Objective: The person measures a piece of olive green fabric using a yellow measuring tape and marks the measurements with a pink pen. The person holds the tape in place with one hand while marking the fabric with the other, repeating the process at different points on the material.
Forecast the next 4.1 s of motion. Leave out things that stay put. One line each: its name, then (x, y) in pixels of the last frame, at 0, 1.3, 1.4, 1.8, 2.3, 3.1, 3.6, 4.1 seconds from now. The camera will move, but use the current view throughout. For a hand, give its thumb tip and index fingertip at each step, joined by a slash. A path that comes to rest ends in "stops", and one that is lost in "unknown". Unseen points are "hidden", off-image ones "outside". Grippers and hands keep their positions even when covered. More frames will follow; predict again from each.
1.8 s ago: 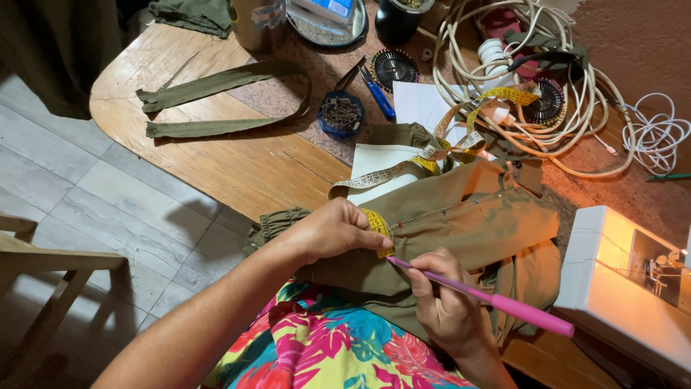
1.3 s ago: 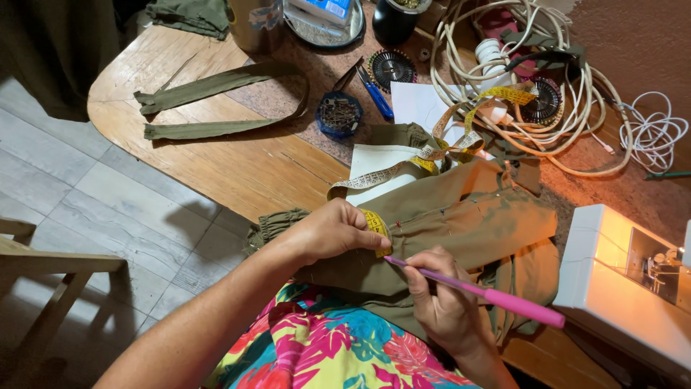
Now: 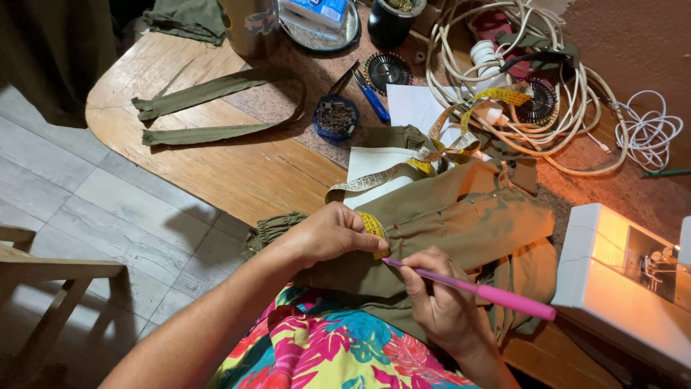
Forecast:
pink pen: (469, 287) (369, 171) (369, 171) (390, 164) (420, 159) (408, 163) (397, 169) (394, 169)
yellow and white measuring tape: (374, 227) (374, 224) (374, 224) (394, 225) (418, 219) (409, 220) (402, 226) (399, 225)
olive green fabric garment: (434, 232) (419, 260) (419, 261) (428, 262) (439, 258) stops
left hand: (390, 246)/(355, 249) (384, 253)/(367, 259) (386, 254)/(368, 259) (400, 262)/(390, 261) (416, 253)/(418, 244) (412, 252)/(400, 250) (408, 260)/(396, 254) (404, 252)/(395, 252)
right hand: (406, 272)/(408, 262) (378, 222)/(382, 204) (379, 222)/(383, 204) (399, 220)/(401, 201) (424, 211)/(427, 193) (414, 217)/(418, 198) (405, 221)/(410, 204) (402, 224)/(407, 207)

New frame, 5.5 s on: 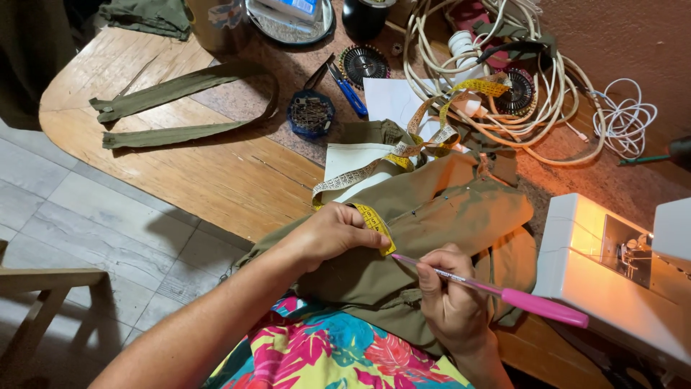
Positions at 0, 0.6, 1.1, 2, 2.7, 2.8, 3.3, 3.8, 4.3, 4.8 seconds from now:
pink pen: (489, 289) (485, 288) (483, 286) (557, 224) (537, 122) (578, 83) outside (544, 203) (512, 217) (483, 218)
yellow and white measuring tape: (375, 223) (373, 222) (373, 222) (374, 224) (370, 207) (368, 181) (417, 5) (336, 244) (343, 244) (344, 244)
olive green fabric garment: (421, 238) (422, 237) (422, 237) (416, 245) (427, 223) (424, 207) (446, 189) (412, 243) (403, 243) (400, 242)
left hand: (394, 241)/(357, 245) (393, 243)/(359, 246) (393, 243)/(357, 245) (394, 249)/(374, 256) (382, 226)/(383, 227) (382, 205)/(386, 205) (415, 80)/(418, 80) (348, 267)/(333, 275) (351, 268)/(327, 265) (352, 268)/(326, 264)
right hand: (425, 268)/(427, 262) (420, 265)/(422, 261) (418, 264)/(421, 261) (497, 220)/(483, 232) (523, 162)/(523, 151) (557, 131)/(555, 123) outside (533, 225)/(535, 229) (510, 243)/(527, 240) (462, 255)/(464, 239)

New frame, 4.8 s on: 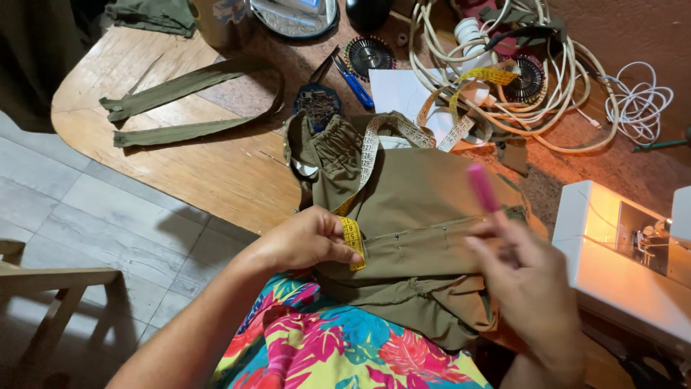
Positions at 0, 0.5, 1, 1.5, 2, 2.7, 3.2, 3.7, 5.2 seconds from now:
pink pen: (492, 207) (344, 184) (360, 176) (383, 174) (385, 173) (390, 172) (390, 171) (391, 170) (489, 308)
yellow and white measuring tape: (352, 237) (353, 240) (363, 238) (382, 233) (383, 233) (390, 232) stops
olive green fabric garment: (408, 233) (403, 262) (409, 263) (417, 259) (417, 258) (419, 256) (419, 256) (418, 256) (419, 232)
left hand: (361, 260)/(335, 257) (359, 264)/(346, 264) (366, 270)/(359, 265) (383, 272)/(370, 264) (385, 268)/(372, 264) (390, 261)/(380, 257) (390, 261)/(380, 257) (394, 257)/(380, 257) (398, 254)/(377, 256)
right hand: (471, 245)/(473, 230) (353, 225)/(357, 213) (367, 229)/(368, 213) (389, 227)/(388, 208) (388, 227)/(388, 207) (394, 222)/(395, 205) (395, 222)/(394, 205) (395, 221)/(395, 205) (424, 278)/(424, 271)

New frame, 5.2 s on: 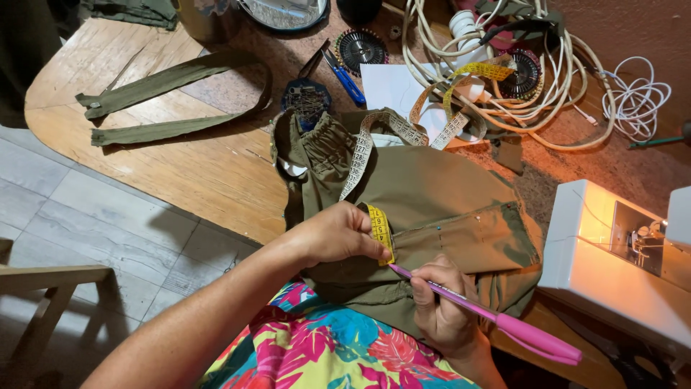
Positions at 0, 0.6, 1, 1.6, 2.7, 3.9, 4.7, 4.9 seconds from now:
pink pen: (484, 312) (480, 315) (478, 312) (478, 311) (382, 172) (438, 166) (426, 168) (425, 167)
yellow and white measuring tape: (380, 228) (381, 228) (380, 228) (381, 227) (389, 234) (424, 224) (414, 219) (414, 218)
olive green fabric garment: (413, 232) (414, 232) (414, 231) (414, 232) (420, 263) (440, 261) stops
left hand: (392, 255)/(370, 257) (392, 254)/(371, 256) (391, 254)/(368, 255) (392, 254)/(366, 255) (397, 270)/(380, 269) (410, 267)/(417, 255) (415, 259)/(404, 258) (415, 257)/(401, 258)
right hand: (417, 281)/(417, 273) (413, 280)/(416, 274) (411, 281)/(412, 275) (412, 282)/(415, 274) (391, 225)/(394, 211) (431, 218)/(431, 203) (421, 217)/(424, 204) (422, 219)/(424, 204)

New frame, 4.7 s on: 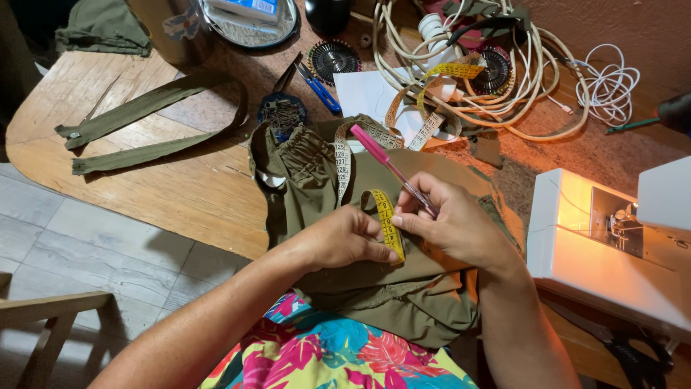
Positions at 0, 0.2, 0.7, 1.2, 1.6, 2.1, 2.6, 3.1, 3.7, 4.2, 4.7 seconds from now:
pink pen: (394, 171) (393, 170) (391, 171) (534, 272) (502, 304) (493, 308) (491, 310) (490, 310) (489, 310) (574, 263) (384, 173)
olive green fabric garment: (410, 259) (411, 259) (411, 258) (407, 235) (408, 233) (406, 232) (407, 233) (406, 233) (405, 233) (407, 234) (411, 248)
left hand: (392, 261)/(383, 260) (393, 259)/(379, 261) (391, 255)/(380, 258) (399, 254)/(364, 250) (399, 252)/(377, 253) (398, 253)/(367, 250) (398, 254)/(369, 251) (397, 253)/(373, 252) (397, 253)/(368, 250) (397, 253)/(365, 249) (397, 262)/(397, 257)
right hand: (394, 219)/(396, 206) (395, 220)/(395, 206) (395, 217)/(395, 203) (462, 265)/(460, 265) (436, 279)/(436, 276) (429, 280)/(430, 275) (428, 281)/(430, 276) (426, 283)/(428, 278) (425, 282)/(429, 276) (500, 248)/(494, 252) (391, 217)/(396, 205)

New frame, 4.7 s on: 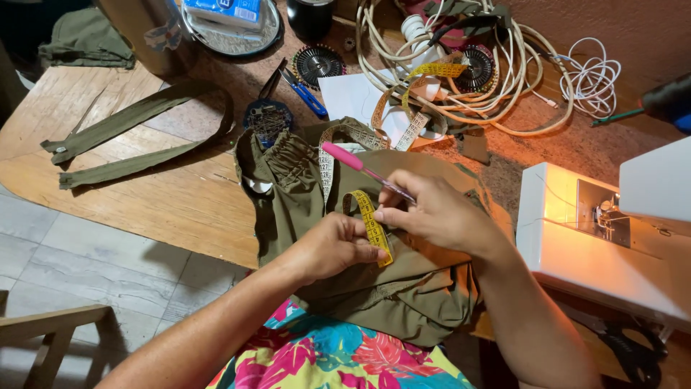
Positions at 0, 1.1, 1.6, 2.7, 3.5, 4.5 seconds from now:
pink pen: (369, 173) (388, 161) (391, 157) (395, 155) (543, 141) (505, 295)
yellow and white measuring tape: (371, 221) (397, 219) (400, 216) (400, 216) (395, 213) (393, 211)
olive green fabric garment: (399, 246) (419, 247) (424, 244) (424, 244) (421, 236) (416, 229)
left hand: (387, 261)/(386, 256) (405, 254)/(405, 243) (410, 248)/(406, 243) (410, 253)/(406, 241) (407, 241)/(391, 247) (414, 234)/(373, 236)
right hand: (378, 216)/(382, 205) (394, 207)/(396, 196) (395, 205)/(398, 191) (396, 204)/(398, 190) (505, 160)/(475, 182) (445, 264)/(448, 258)

